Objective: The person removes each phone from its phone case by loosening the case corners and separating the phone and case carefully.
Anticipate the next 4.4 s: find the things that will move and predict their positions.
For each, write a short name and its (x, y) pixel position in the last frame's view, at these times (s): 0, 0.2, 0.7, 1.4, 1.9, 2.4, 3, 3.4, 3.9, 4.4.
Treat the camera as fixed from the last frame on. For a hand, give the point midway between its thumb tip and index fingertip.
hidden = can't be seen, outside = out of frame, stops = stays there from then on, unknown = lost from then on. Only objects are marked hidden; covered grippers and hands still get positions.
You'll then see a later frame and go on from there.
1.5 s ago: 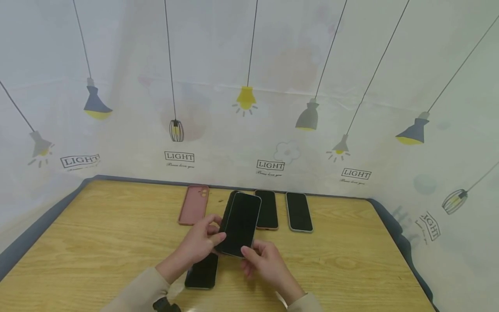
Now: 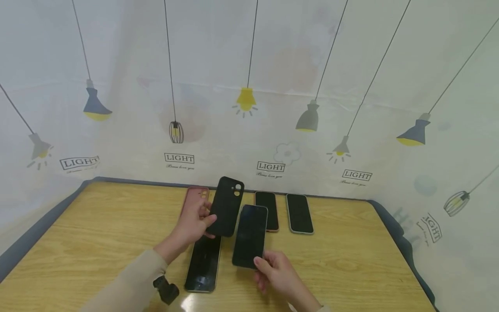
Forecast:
smartphone with silver edge: (250, 237) (252, 239) (250, 250) (246, 261) stops
right hand: (254, 257) (255, 261) (256, 271) (254, 280) (255, 284) (262, 267) (265, 257) stops

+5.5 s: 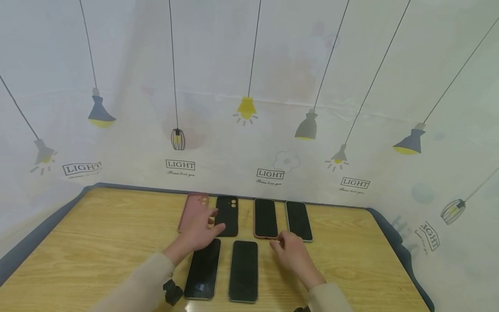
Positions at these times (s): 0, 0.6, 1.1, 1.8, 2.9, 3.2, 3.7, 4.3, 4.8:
black smartphone: (266, 218) (266, 218) (266, 218) (264, 217) (263, 222) (261, 221) (253, 226) (250, 232) (252, 243)
pink phone case: (266, 237) (266, 237) hidden hidden (263, 243) (261, 246) (253, 254) (249, 262) (249, 274)
left hand: (223, 215) (233, 224) (236, 226) (234, 225) (243, 225) (246, 226) (247, 230) (244, 238) (244, 247)
right hand: (273, 238) (273, 229) (266, 228) (266, 229) (272, 230) (270, 231) (263, 237) (261, 240) (268, 222)

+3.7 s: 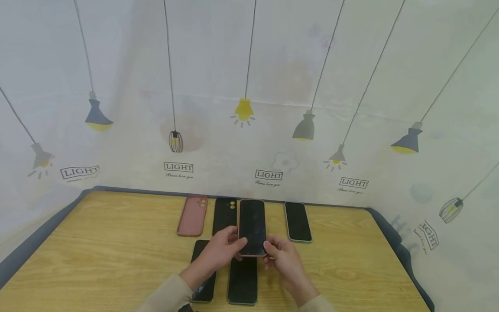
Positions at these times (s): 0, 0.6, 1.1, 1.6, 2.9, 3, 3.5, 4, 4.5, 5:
black smartphone: (252, 227) (248, 234) (251, 244) (252, 247) (254, 249) (254, 249) (251, 243) (249, 239) (251, 240) (254, 242)
pink phone case: (252, 256) (248, 264) (248, 275) (248, 280) (246, 283) (247, 283) (242, 277) stops
left hand: (246, 231) (242, 239) (243, 249) (245, 249) (244, 251) (244, 251) (240, 245) (238, 240) (239, 240) (242, 242)
right hand: (262, 238) (260, 241) (267, 223) (266, 222) (269, 227) (268, 224) (267, 226) (252, 250) (248, 262) (247, 262)

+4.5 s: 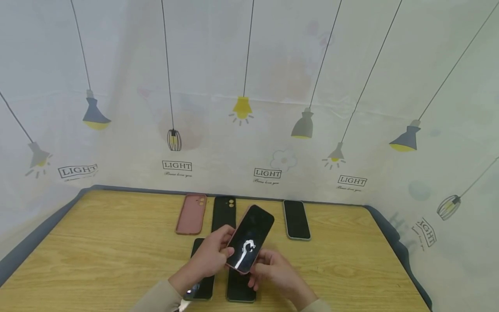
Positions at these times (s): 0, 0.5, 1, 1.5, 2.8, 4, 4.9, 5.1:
black smartphone: (250, 238) (253, 241) (252, 240) (249, 240) (253, 237) (260, 233) (270, 237) (273, 239)
pink phone case: (238, 270) (240, 272) (239, 272) (236, 271) (241, 227) (244, 226) (248, 223) (249, 222)
left hand: (238, 239) (241, 240) (240, 240) (238, 239) (242, 237) (242, 231) (240, 225) (240, 224)
right hand: (247, 260) (246, 260) (249, 261) (247, 262) (246, 263) (258, 255) (271, 257) (274, 257)

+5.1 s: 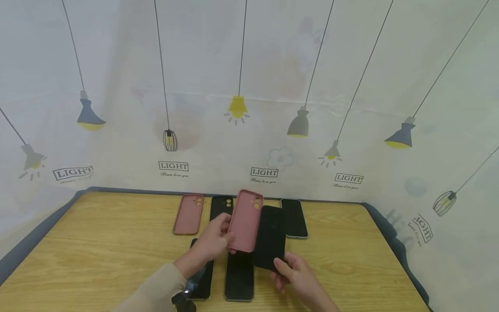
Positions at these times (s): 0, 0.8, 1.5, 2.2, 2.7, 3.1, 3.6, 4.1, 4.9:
black smartphone: (270, 238) (278, 250) (280, 263) (280, 271) stops
left hand: (237, 223) (236, 219) (236, 217) (236, 219) (236, 220) (235, 220) (237, 220) (243, 217) (248, 214)
right hand: (271, 256) (280, 267) (284, 278) (284, 286) (290, 288) (292, 283) (294, 265) (296, 244) (298, 231)

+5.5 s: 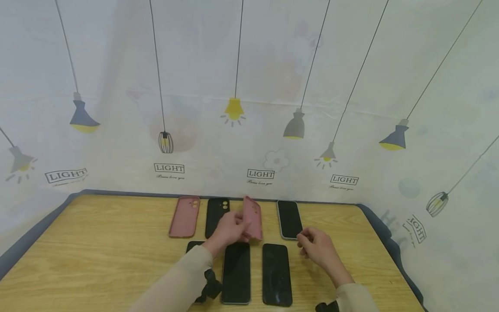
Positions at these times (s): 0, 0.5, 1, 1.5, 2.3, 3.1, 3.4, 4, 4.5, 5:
left hand: (248, 216) (250, 215) (253, 222) (252, 225) (246, 220) (249, 224) (247, 225) (243, 224) stops
right hand: (296, 233) (296, 231) (298, 231) (298, 229) (300, 230) (294, 231) (293, 232) (295, 227) stops

